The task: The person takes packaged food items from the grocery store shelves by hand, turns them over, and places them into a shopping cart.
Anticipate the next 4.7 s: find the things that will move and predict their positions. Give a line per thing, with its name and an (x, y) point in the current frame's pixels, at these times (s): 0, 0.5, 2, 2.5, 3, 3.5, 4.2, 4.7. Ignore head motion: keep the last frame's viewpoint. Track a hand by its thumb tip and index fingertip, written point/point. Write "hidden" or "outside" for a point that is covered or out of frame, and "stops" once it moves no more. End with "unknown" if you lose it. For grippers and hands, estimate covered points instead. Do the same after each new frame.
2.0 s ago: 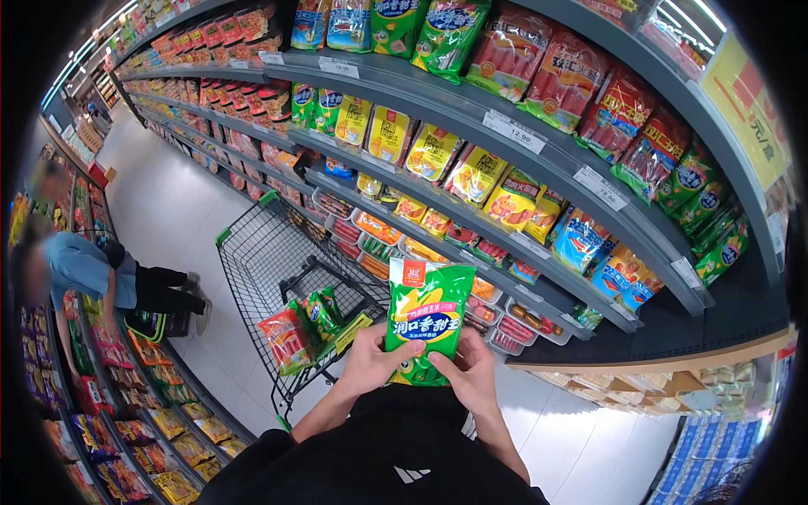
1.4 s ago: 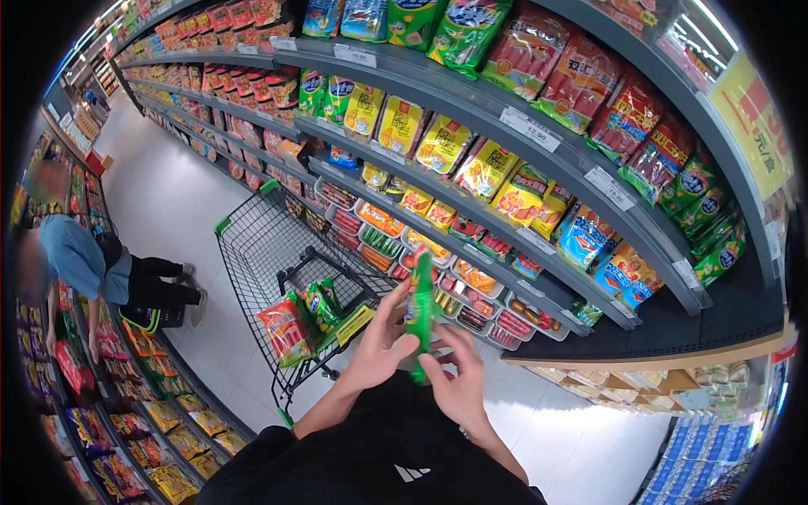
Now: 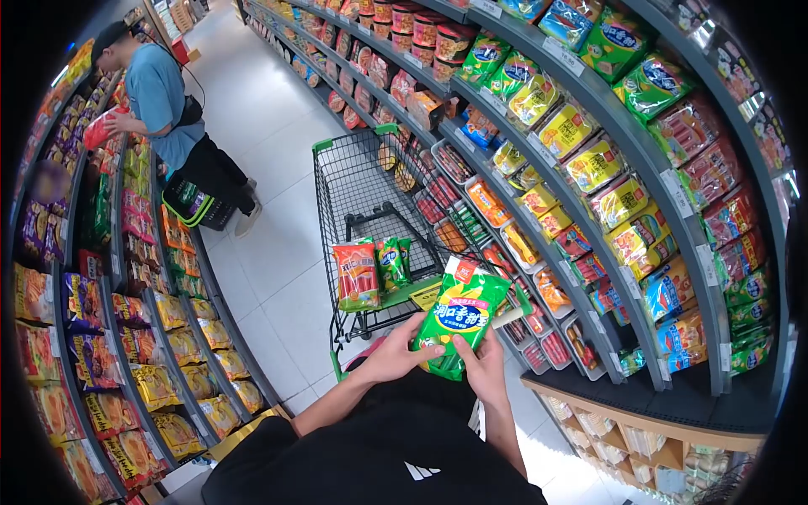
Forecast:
green corn sausage pack: (460, 318) (403, 262) (425, 256) stops
green corn sausage pack: (751, 355) (751, 355) (760, 358) (763, 353) (729, 393) (633, 351) (597, 332) (578, 325)
left hand: (442, 351)/(441, 314) (409, 272)/(400, 267) (462, 278)/(461, 273) (492, 281)/(489, 271) (595, 328)/(602, 313) (615, 391)/(618, 356) (587, 349)/(585, 337) (567, 336)/(564, 333)
right hand: (457, 337)/(462, 317) (493, 332)/(494, 318) (751, 364)/(757, 369) (746, 365)/(770, 357) (709, 391)/(737, 389) (621, 373)/(652, 356) (600, 353)/(602, 345) (574, 352)/(582, 336)

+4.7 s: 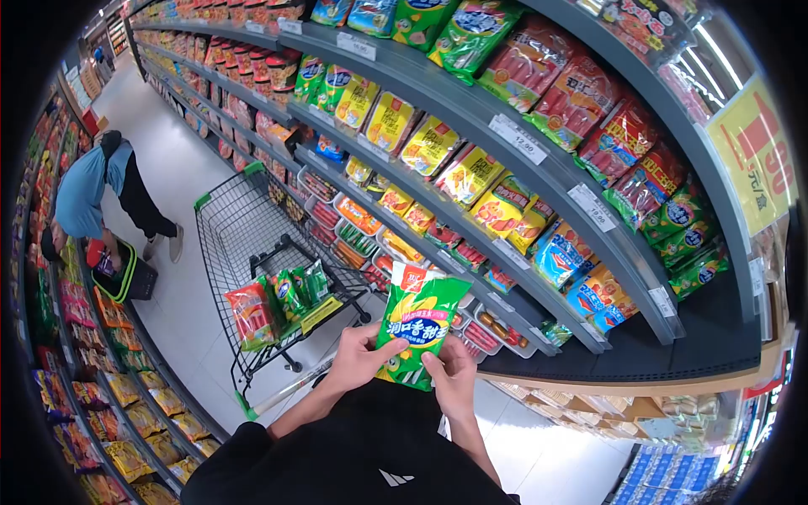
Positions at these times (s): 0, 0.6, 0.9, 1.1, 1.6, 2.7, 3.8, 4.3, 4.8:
green corn sausage pack: (419, 326) (395, 336) (388, 340) (389, 341) (398, 332) (364, 323) (347, 282) (289, 280) (311, 273)
left hand: (403, 341)/(405, 337) (385, 366)/(382, 344) (378, 369)/(379, 351) (378, 370)/(380, 350) (385, 361)/(373, 323) (340, 325)/(381, 320) (336, 301)/(330, 280) (302, 281)/(291, 287) (317, 289)/(308, 290)
right hand: (422, 355)/(430, 335) (401, 365)/(405, 348) (396, 369)/(402, 352) (391, 370)/(399, 352) (397, 363)/(404, 347) (378, 365)/(383, 340) (375, 327)/(386, 307) (403, 340)/(407, 329) (413, 345)/(416, 335)

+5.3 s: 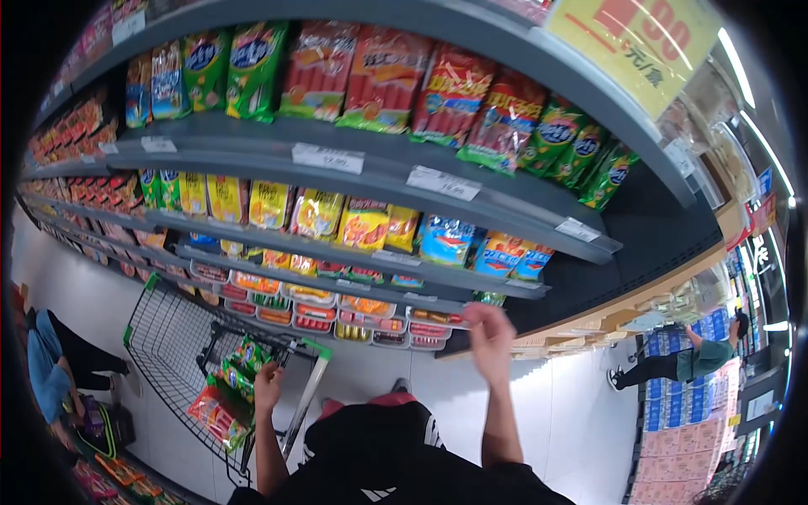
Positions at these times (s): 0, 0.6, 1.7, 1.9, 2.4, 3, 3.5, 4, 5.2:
green corn sausage pack: (607, 175) (607, 179) (623, 190) (633, 200) (492, 320) (414, 362) (434, 356) (397, 367) (230, 368)
left hand: (280, 370)/(275, 364) (294, 374)/(276, 364) (293, 378)/(276, 367) (293, 378)/(276, 366) (408, 371)/(405, 356) (410, 375)/(407, 362) (429, 375)/(423, 360) (395, 384)/(392, 375) (239, 368)/(240, 370)
right hand: (475, 318)/(472, 310) (600, 180)/(638, 176) (614, 195)/(645, 177) (630, 198)/(647, 183) (490, 355)/(506, 288) (432, 378)/(424, 365) (444, 372)/(439, 361) (417, 382)/(409, 368) (361, 431)/(360, 412)

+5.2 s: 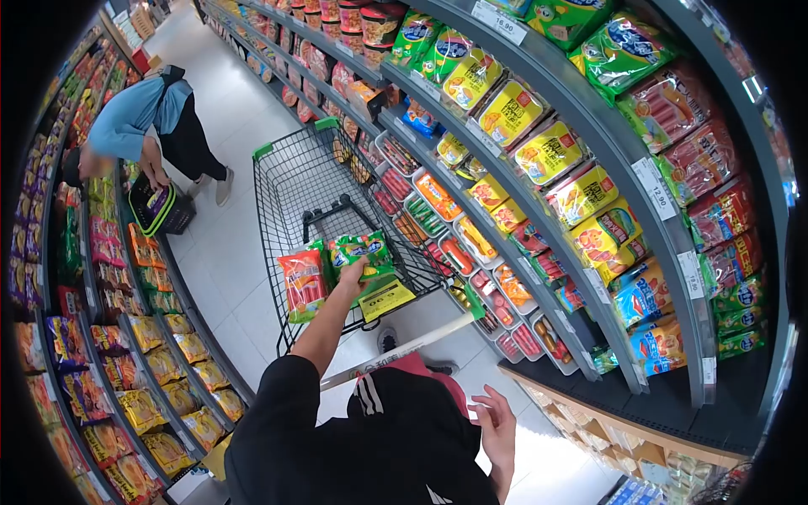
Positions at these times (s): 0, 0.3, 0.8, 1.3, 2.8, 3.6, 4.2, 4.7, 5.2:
green corn sausage pack: (361, 252) (373, 255) (325, 179) stops
green corn sausage pack: (413, 39) (413, 39) (413, 39) (413, 39) (413, 39) (407, 33) (354, 50) (348, 163) (454, 232)
wire shopping cart with green trim: (337, 227) (337, 227) (336, 230) (333, 224) (290, 158) (290, 148) (283, 157) stops
left hand: (368, 259)/(365, 260) (372, 270)/(360, 266) (365, 356)/(352, 326) (349, 376)/(329, 353) (385, 50)/(385, 36) (414, 46)/(385, 3) (366, 66)/(337, 27) (349, 169)/(348, 128) (430, 225)/(449, 202)
right hand: (479, 406)/(486, 387) (468, 406)/(474, 387) (432, 362)/(450, 328) (422, 338)/(433, 303) (329, 228)/(329, 222) (315, 217)/(317, 204) (326, 198)/(334, 184) (344, 191)/(365, 171) (440, 250)/(469, 237)

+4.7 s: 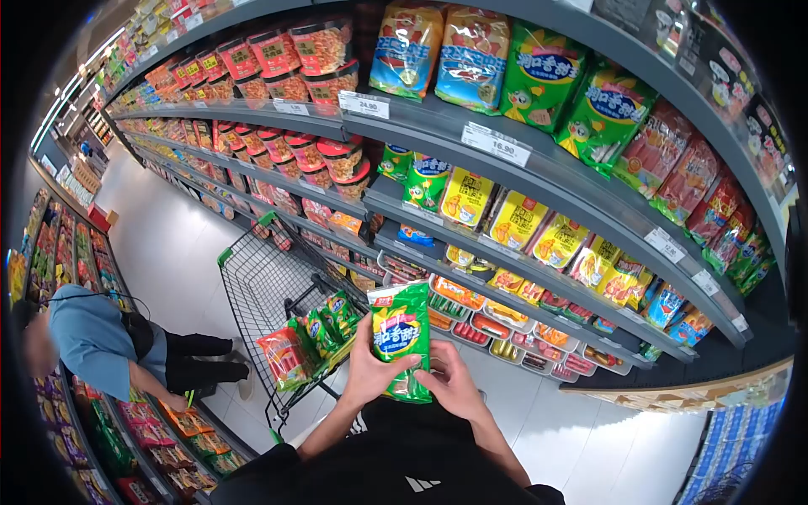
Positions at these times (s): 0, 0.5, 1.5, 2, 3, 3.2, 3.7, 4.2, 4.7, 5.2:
green corn sausage pack: (401, 341) (515, 359) (590, 367) (601, 364) (562, 336) (538, 331) (434, 332) (320, 323) (323, 319) (327, 315)
left hand: (415, 357)/(389, 312) (506, 374)/(510, 344) (601, 386)/(600, 366) (613, 383)/(612, 368) (573, 355)/(571, 335) (546, 350)/(542, 330) (422, 338)/(421, 329) (317, 320)/(315, 327) (324, 324)/(316, 328) (366, 229)/(363, 217)
right hand: (418, 375)/(425, 346) (520, 386)/(534, 360) (612, 394)/(618, 373) (624, 393)/(632, 373) (586, 364)/(591, 345) (561, 358)/(567, 339) (448, 347)/(452, 329) (382, 373)/(381, 354) (382, 373)/(380, 356) (387, 364)/(386, 349)

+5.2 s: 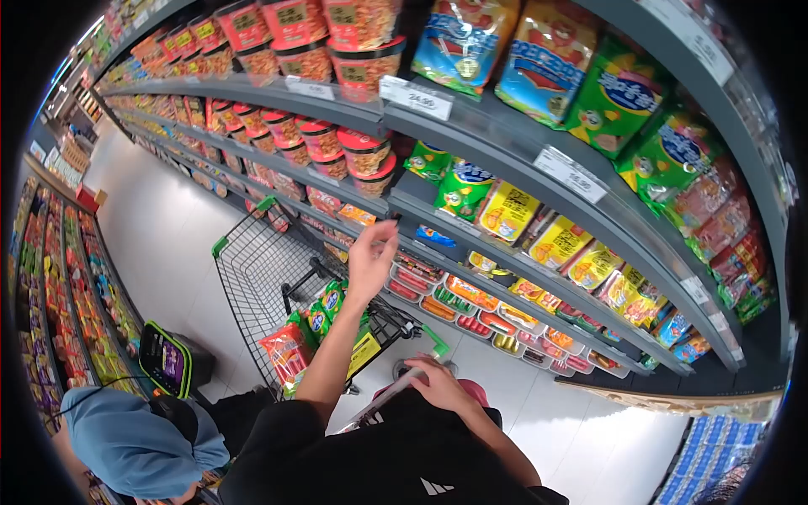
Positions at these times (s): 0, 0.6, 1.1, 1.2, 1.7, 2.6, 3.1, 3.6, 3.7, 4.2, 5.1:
green corn sausage pack: (463, 188) (454, 184) (440, 182) (438, 186) (486, 307) (521, 365) (494, 371) (345, 329) (324, 324) (302, 315) (322, 334)
left hand: (396, 240)/(393, 225) (461, 181)/(446, 158) (439, 164)/(432, 158) (437, 174)/(431, 166) (497, 327)/(481, 295) (507, 384)/(512, 374) (483, 393)/(484, 381) (343, 337)/(346, 339) (326, 330)/(329, 334) (314, 322)/(316, 329) (335, 376)/(327, 367)
right hand: (412, 380)/(409, 363) (432, 371)/(423, 354) (435, 369)/(422, 354) (438, 362)/(427, 347) (500, 324)/(497, 312) (521, 384)/(526, 376) (498, 389)/(499, 380) (393, 407)/(394, 378) (389, 412)/(386, 385) unknown

